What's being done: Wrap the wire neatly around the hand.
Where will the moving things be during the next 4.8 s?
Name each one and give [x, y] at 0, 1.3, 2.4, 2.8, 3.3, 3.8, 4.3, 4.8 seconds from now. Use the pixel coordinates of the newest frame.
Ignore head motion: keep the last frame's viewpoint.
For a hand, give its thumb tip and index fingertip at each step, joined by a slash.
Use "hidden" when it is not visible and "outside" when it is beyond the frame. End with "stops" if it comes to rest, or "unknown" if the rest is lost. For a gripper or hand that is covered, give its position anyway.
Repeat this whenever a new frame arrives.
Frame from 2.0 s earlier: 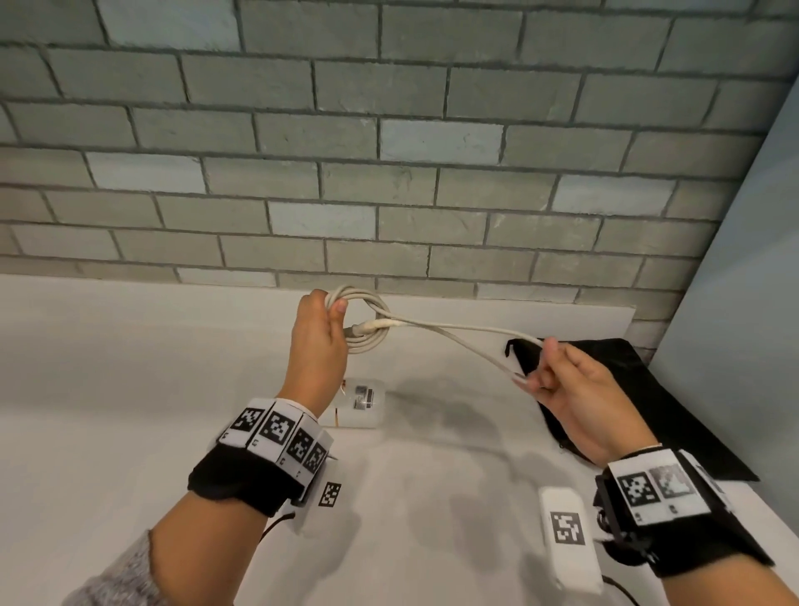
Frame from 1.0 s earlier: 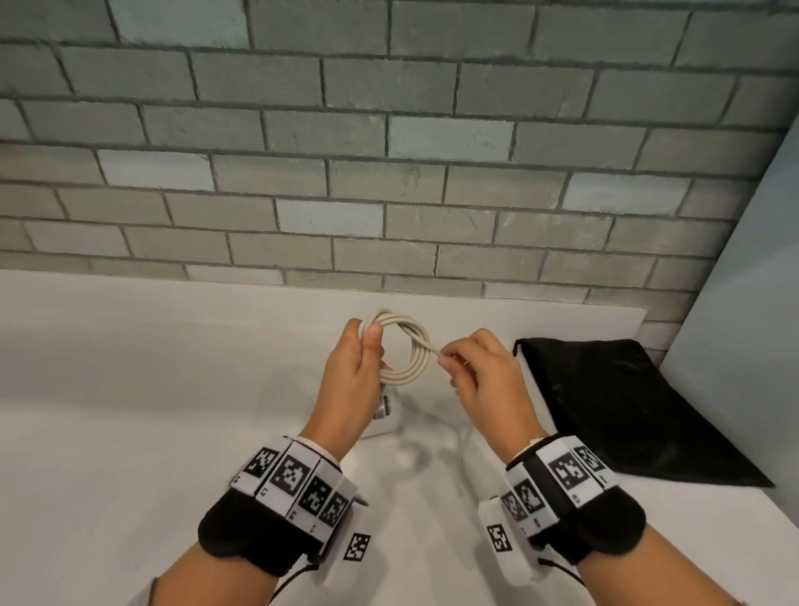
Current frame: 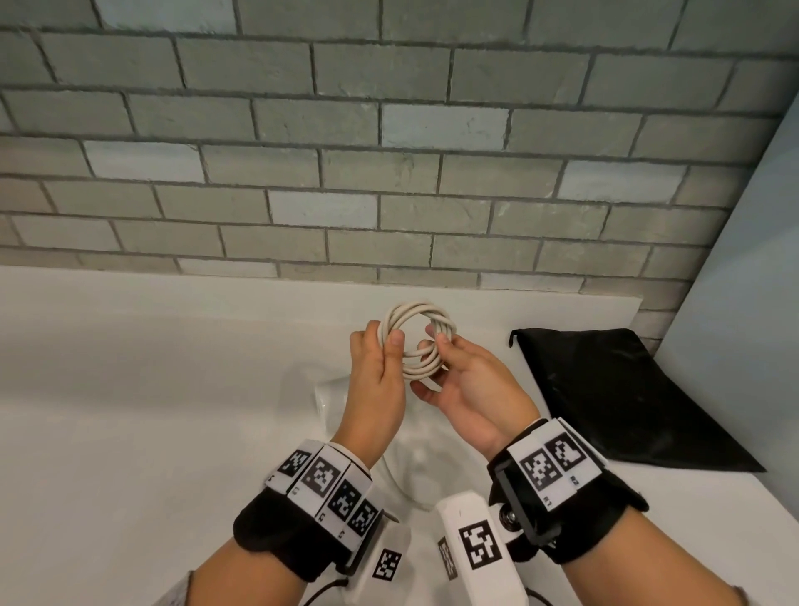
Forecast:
white power cord: [417, 341] [439, 355] [391, 311] [391, 312] [429, 341] [451, 363] [449, 370] [441, 366]
left hand: [396, 326]/[407, 337] [420, 345]/[425, 352] [369, 301]/[370, 303] [365, 300]/[377, 321] [402, 313]/[409, 341] [429, 336]/[450, 347] [434, 342]/[442, 355] [426, 335]/[429, 352]
right hand: [433, 335]/[419, 331] [443, 370]/[453, 349] [499, 381]/[484, 407] [458, 438]/[441, 443] [413, 392]/[420, 414] [442, 340]/[426, 353] [451, 327]/[445, 363] [444, 329]/[443, 366]

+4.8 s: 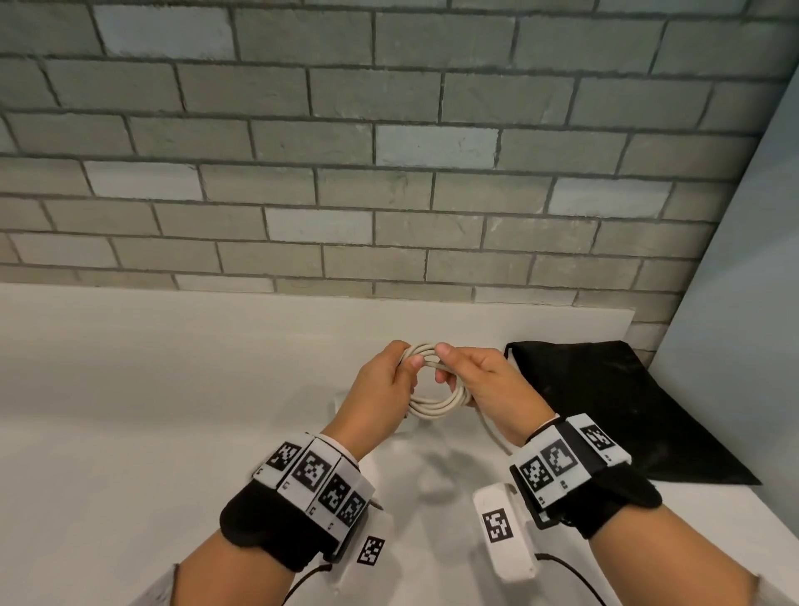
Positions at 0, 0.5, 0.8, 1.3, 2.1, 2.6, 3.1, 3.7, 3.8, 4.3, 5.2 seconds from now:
white power cord: [433, 381] [426, 378] [425, 376] [409, 378] [409, 386] [423, 385] [428, 385] [428, 378] [429, 378] [431, 381] [421, 371]
left hand: [419, 350]/[421, 367] [417, 348]/[414, 371] [424, 353]/[421, 360] [411, 363]/[409, 355] [407, 362]/[387, 374] [414, 357]/[405, 381] [420, 360]/[406, 383] [419, 356]/[404, 371] [420, 357]/[407, 372] [422, 357]/[407, 371] [412, 339]/[399, 368]
right hand: [436, 345]/[435, 381] [430, 389]/[430, 373] [427, 360]/[437, 383] [462, 338]/[466, 356] [475, 321]/[466, 330] [437, 395]/[426, 377] [436, 367]/[422, 353] [429, 378]/[417, 363] [431, 376]/[415, 361] [439, 396]/[453, 357] [472, 407]/[459, 417]

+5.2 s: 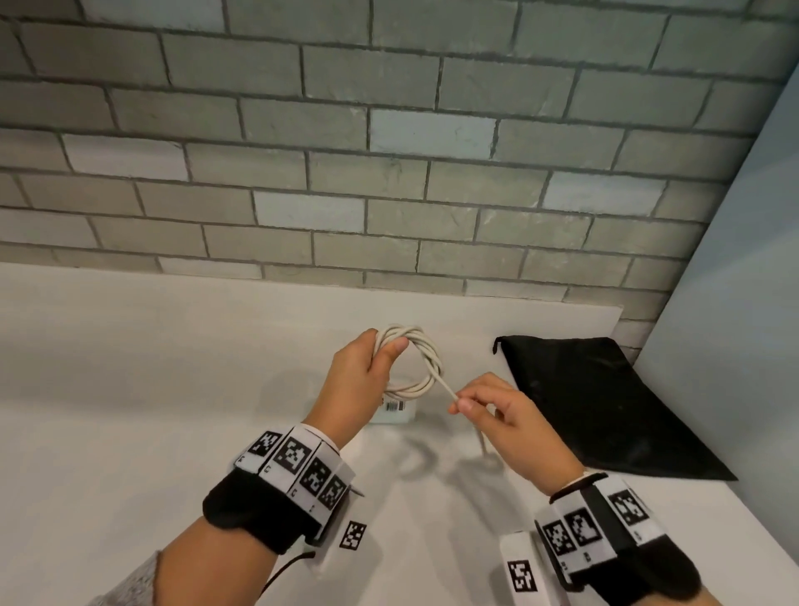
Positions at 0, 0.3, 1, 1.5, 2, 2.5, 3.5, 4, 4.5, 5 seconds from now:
white power cord: [409, 362] [416, 370] [429, 378] [434, 374] [441, 373] [452, 383] [445, 377] [430, 358] [446, 367] [446, 372]
left hand: [401, 330]/[387, 360] [404, 339]/[407, 367] [420, 364]/[421, 374] [420, 357]/[419, 375] [425, 356]/[418, 368] [440, 366]/[440, 375] [433, 365]/[433, 371] [416, 348]/[418, 362] [427, 347]/[429, 368] [428, 346]/[426, 374]
right hand: [460, 400]/[446, 410] [454, 386]/[444, 384] [436, 377]/[426, 370] [444, 363]/[431, 356] [441, 379]/[430, 369] [436, 403]/[445, 361] [473, 379]/[460, 379] [468, 391]/[442, 401] [434, 428]/[418, 435] [445, 419]/[434, 414]

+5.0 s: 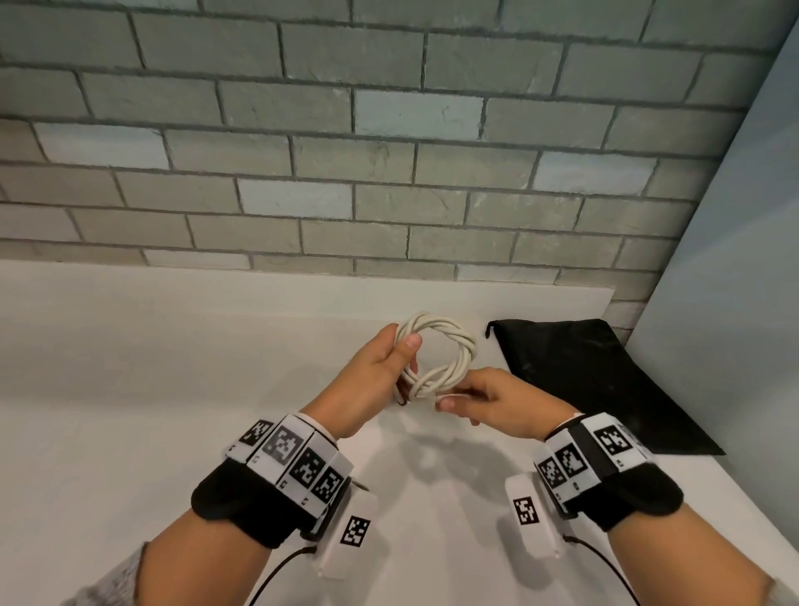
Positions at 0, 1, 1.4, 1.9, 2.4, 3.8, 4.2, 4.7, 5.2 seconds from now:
white power cord: [436, 356] [438, 370] [436, 374] [432, 366] [433, 371] [426, 404] [436, 415] [439, 405] [434, 422]
left hand: [416, 330]/[414, 358] [421, 352]/[423, 376] [419, 351]/[439, 359] [412, 342]/[434, 356] [418, 348]/[418, 364] [417, 374]/[409, 403] [436, 397]/[439, 381] [422, 392]/[424, 396] [420, 416]/[437, 381]
right hand: [436, 402]/[425, 398] [493, 341]/[461, 322] [455, 350]/[439, 314] [429, 387]/[414, 351] [434, 381]/[426, 339] [465, 376]/[453, 362] [440, 397]/[440, 380] [457, 385]/[458, 405] [451, 411]/[456, 418]

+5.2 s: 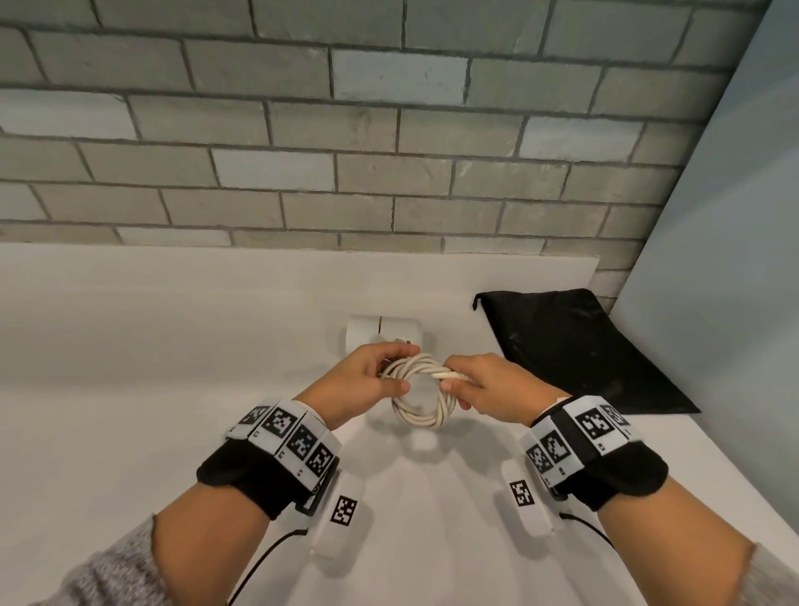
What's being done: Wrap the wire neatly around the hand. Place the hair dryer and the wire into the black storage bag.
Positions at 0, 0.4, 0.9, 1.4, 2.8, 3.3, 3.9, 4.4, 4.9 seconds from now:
white power cord: [422, 390] [455, 425] [465, 436] [465, 436] [465, 436] [465, 436] [464, 433] [454, 412] [479, 363]
black storage bag: [571, 351] [571, 351] [571, 351] [559, 334] [303, 394] [253, 426] [258, 413] [288, 456] [288, 456]
left hand: [408, 384]/[424, 350] [418, 410]/[423, 367] [434, 412]/[438, 398] [427, 374]/[434, 366] [288, 471]/[254, 435] [247, 481]/[245, 458] [348, 462]/[337, 455] [459, 386]/[447, 407] [473, 369]/[479, 352]
right hand: [439, 379]/[444, 386] [464, 405]/[473, 416] [510, 389]/[511, 373] [543, 346]/[529, 335] [417, 355]/[402, 361] [381, 399]/[359, 400] [441, 406]/[469, 415] [460, 392]/[463, 401] [526, 349]/[511, 339]

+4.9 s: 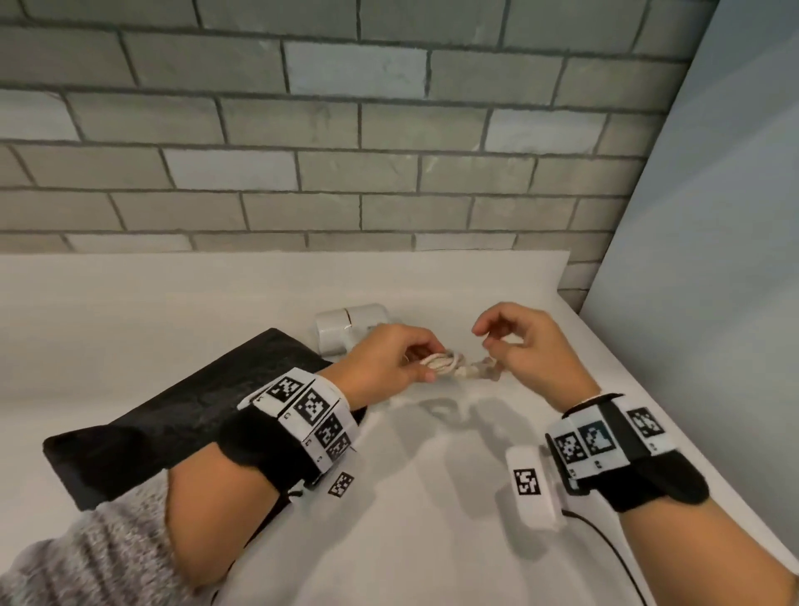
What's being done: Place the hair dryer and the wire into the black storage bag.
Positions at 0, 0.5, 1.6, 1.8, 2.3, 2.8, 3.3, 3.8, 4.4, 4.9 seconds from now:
white power cord: [444, 365] [380, 256] [344, 363] [355, 344] [350, 345] [281, 405] [331, 388] [325, 403] hidden hidden
white hair dryer: [352, 329] [353, 351] [432, 459] [434, 478] [425, 491] [390, 546] [315, 502] [300, 484] [292, 442] [341, 404]
black storage bag: [206, 422] [206, 422] [206, 422] [206, 422] [221, 428] [225, 408] [248, 395] [267, 400] [272, 404] [308, 393]
left hand: [438, 372]/[444, 353] [377, 243]/[395, 225] [298, 392]/[334, 377] [290, 375]/[312, 344] [198, 499]/[194, 492] [196, 427]/[218, 355] [187, 487]/[238, 405] [200, 501]/[242, 417] [196, 502]/[262, 417] [258, 472]/[272, 421]
right hand: [491, 349]/[474, 340] [353, 361]/[356, 304] [342, 364]/[345, 349] [358, 351]/[370, 338] [355, 352]/[371, 340] [288, 405]/[306, 393] [333, 376]/[337, 393] [348, 414]/[346, 400] [317, 413]/[327, 401] [404, 375]/[424, 386]

